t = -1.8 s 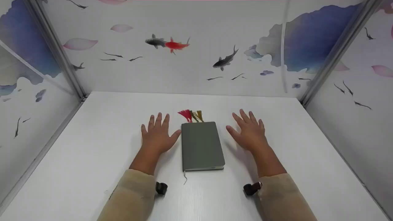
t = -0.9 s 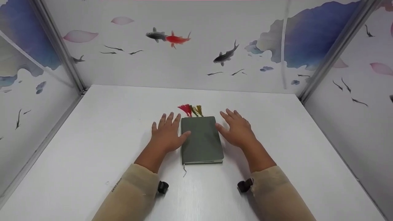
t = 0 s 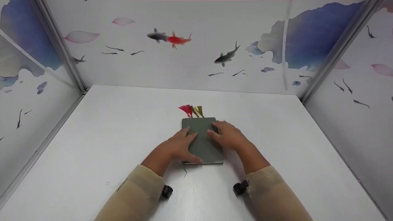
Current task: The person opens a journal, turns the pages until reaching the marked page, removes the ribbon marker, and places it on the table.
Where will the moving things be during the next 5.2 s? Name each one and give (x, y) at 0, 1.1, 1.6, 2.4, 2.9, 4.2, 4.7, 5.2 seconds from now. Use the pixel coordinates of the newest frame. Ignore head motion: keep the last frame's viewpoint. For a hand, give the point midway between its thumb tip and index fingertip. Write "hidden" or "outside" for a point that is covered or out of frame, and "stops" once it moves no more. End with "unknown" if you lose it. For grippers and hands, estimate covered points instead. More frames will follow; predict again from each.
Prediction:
green hardcover journal: (202, 141) (202, 137) (199, 139) (192, 139) (186, 139) stops
left hand: (203, 146) (207, 142) (202, 133) (184, 129) (176, 135) (177, 143) unknown
right hand: (213, 127) (212, 115) (209, 116) (208, 134) (208, 137) (209, 137) (207, 140) (210, 145)

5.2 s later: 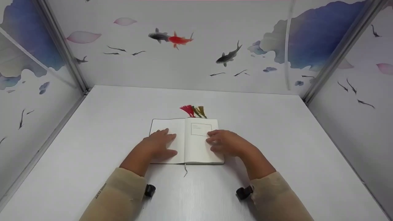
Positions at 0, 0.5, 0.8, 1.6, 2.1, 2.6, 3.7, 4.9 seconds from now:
right hand: (212, 145) (214, 155) (216, 157) (218, 154) (219, 151) (213, 143) (206, 133) (210, 149)

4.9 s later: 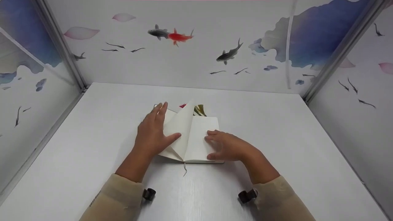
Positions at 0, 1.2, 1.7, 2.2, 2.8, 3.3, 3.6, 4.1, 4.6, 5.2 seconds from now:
left hand: (177, 119) (177, 136) (176, 139) (176, 140) (182, 143) (193, 148) (195, 149) (194, 144) (190, 132) (182, 125)
right hand: (209, 148) (210, 154) (210, 153) (211, 154) (215, 153) (213, 144) (211, 142) (211, 138) (210, 131) (207, 133)

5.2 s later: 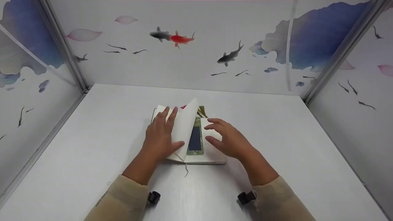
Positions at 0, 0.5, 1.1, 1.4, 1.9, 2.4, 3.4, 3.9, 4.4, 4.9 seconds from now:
green and navy bookmark with pink tassel: (195, 138) (195, 138) (195, 138) (193, 138) (194, 137) (200, 137) (214, 137) (216, 135) (217, 135) (224, 127)
left hand: (183, 126) (183, 134) (180, 137) (180, 137) (185, 147) (185, 147) unknown
right hand: (208, 134) (201, 131) (192, 132) (189, 133) (186, 134) (193, 134) (211, 132) (220, 128) (226, 128) (234, 121)

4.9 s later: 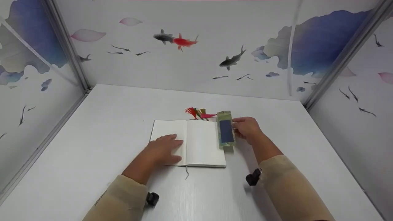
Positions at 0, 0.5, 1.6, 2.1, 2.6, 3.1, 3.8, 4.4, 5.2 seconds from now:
green and navy bookmark with pink tassel: (226, 130) (243, 124) (243, 136) stops
right hand: (235, 124) (252, 120) (251, 127) (236, 128) (227, 134) (218, 145) (215, 157) (216, 162) (218, 154)

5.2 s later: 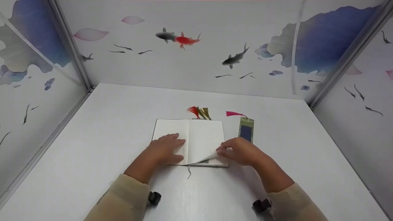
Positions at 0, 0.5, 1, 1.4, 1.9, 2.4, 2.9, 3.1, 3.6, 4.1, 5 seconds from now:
right hand: (221, 154) (222, 150) (218, 139) (207, 134) (193, 131) (192, 131) (202, 130) (206, 131) (212, 140) (218, 153) (222, 160)

